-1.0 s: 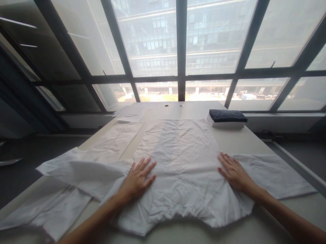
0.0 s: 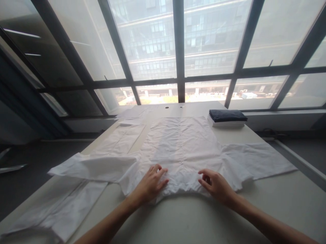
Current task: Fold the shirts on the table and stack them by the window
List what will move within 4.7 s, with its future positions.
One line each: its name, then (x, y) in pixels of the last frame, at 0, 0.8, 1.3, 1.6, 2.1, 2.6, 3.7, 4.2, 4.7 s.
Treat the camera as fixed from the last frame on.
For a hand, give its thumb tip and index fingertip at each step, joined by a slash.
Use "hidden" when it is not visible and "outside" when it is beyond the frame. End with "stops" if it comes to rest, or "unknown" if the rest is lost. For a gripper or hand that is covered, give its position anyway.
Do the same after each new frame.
white long-sleeved shirt: (181, 155) (181, 156) (181, 160) stops
left hand: (167, 180)/(169, 172) (165, 192)/(171, 180) (169, 180)/(173, 180) (179, 210)/(186, 182) (179, 185)/(185, 175) (193, 186)/(193, 167) (193, 188)/(193, 167) unknown
right hand: (200, 179)/(198, 177) (204, 190)/(198, 184) (201, 195)/(193, 191) (202, 226)/(184, 204) (204, 226)/(184, 202) (204, 160)/(195, 162) (215, 158)/(206, 158) (220, 158)/(208, 155) (229, 155)/(224, 150)

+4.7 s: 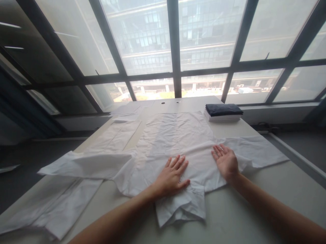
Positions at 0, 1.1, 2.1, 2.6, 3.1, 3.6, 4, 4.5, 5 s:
left hand: (189, 182)/(188, 162) (182, 177)/(184, 160) (155, 167)/(156, 156) (187, 171)/(192, 162) (190, 178)/(194, 164) stops
right hand: (224, 149)/(219, 144) (193, 170)/(190, 158) (194, 170)/(190, 158) (195, 162)/(192, 153) (190, 139)/(180, 144) (215, 124)/(209, 124) (190, 139)/(182, 140) (208, 142)/(201, 140) (219, 145)/(212, 144)

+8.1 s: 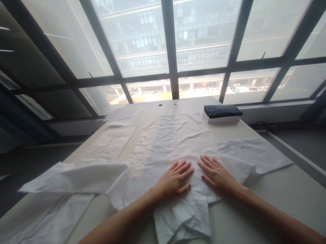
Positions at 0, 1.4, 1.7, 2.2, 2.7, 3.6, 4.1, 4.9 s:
right hand: (202, 176)/(197, 162) (198, 121)/(189, 125) (205, 114)/(201, 114) (192, 129)/(183, 133) (195, 130)/(192, 130) (213, 134)/(208, 131) stops

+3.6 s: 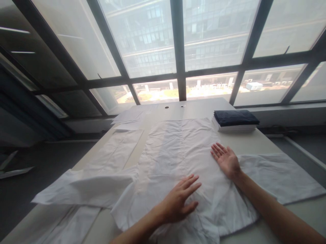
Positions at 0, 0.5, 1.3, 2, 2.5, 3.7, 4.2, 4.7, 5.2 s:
white long-sleeved shirt: (183, 173) (184, 172) (182, 173) (183, 172) (182, 177) stops
left hand: (198, 205)/(203, 185) (177, 150)/(182, 151) (157, 119)/(159, 117) (167, 172)/(170, 162) (160, 200)/(165, 183) (177, 193)/(181, 175) stops
right hand: (225, 147)/(219, 142) (225, 147)/(218, 142) (224, 146)/(217, 143) (202, 179)/(194, 168) (203, 199)/(194, 182) (193, 118)/(187, 121) (206, 118)/(199, 116) (209, 128)/(203, 128) (182, 140)/(174, 147)

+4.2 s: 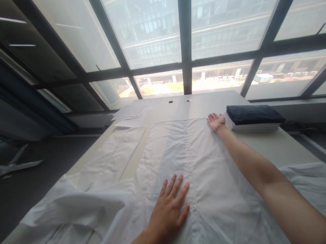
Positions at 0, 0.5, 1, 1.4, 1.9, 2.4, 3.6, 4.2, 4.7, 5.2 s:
right hand: (217, 115)/(208, 113) (221, 127)/(214, 127) (192, 143)/(182, 151) (174, 134)/(168, 141) (183, 123)/(177, 124) (211, 169)/(201, 170) (262, 193)/(245, 185) (262, 193)/(244, 184) (262, 211)/(240, 196) (240, 214)/(226, 208)

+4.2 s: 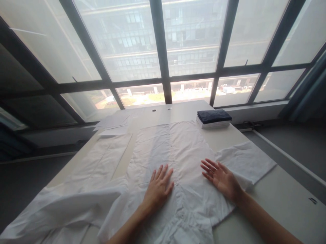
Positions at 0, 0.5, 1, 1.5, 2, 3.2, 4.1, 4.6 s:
left hand: (170, 183)/(173, 170) (175, 191)/(179, 175) (181, 204)/(186, 184) unknown
right hand: (216, 162)/(207, 159) (213, 168)/(203, 165) (203, 175)/(196, 176) (204, 176)/(197, 176) (210, 169)/(204, 165) (258, 162)/(261, 161) (221, 165)/(218, 163) (244, 160)/(251, 163)

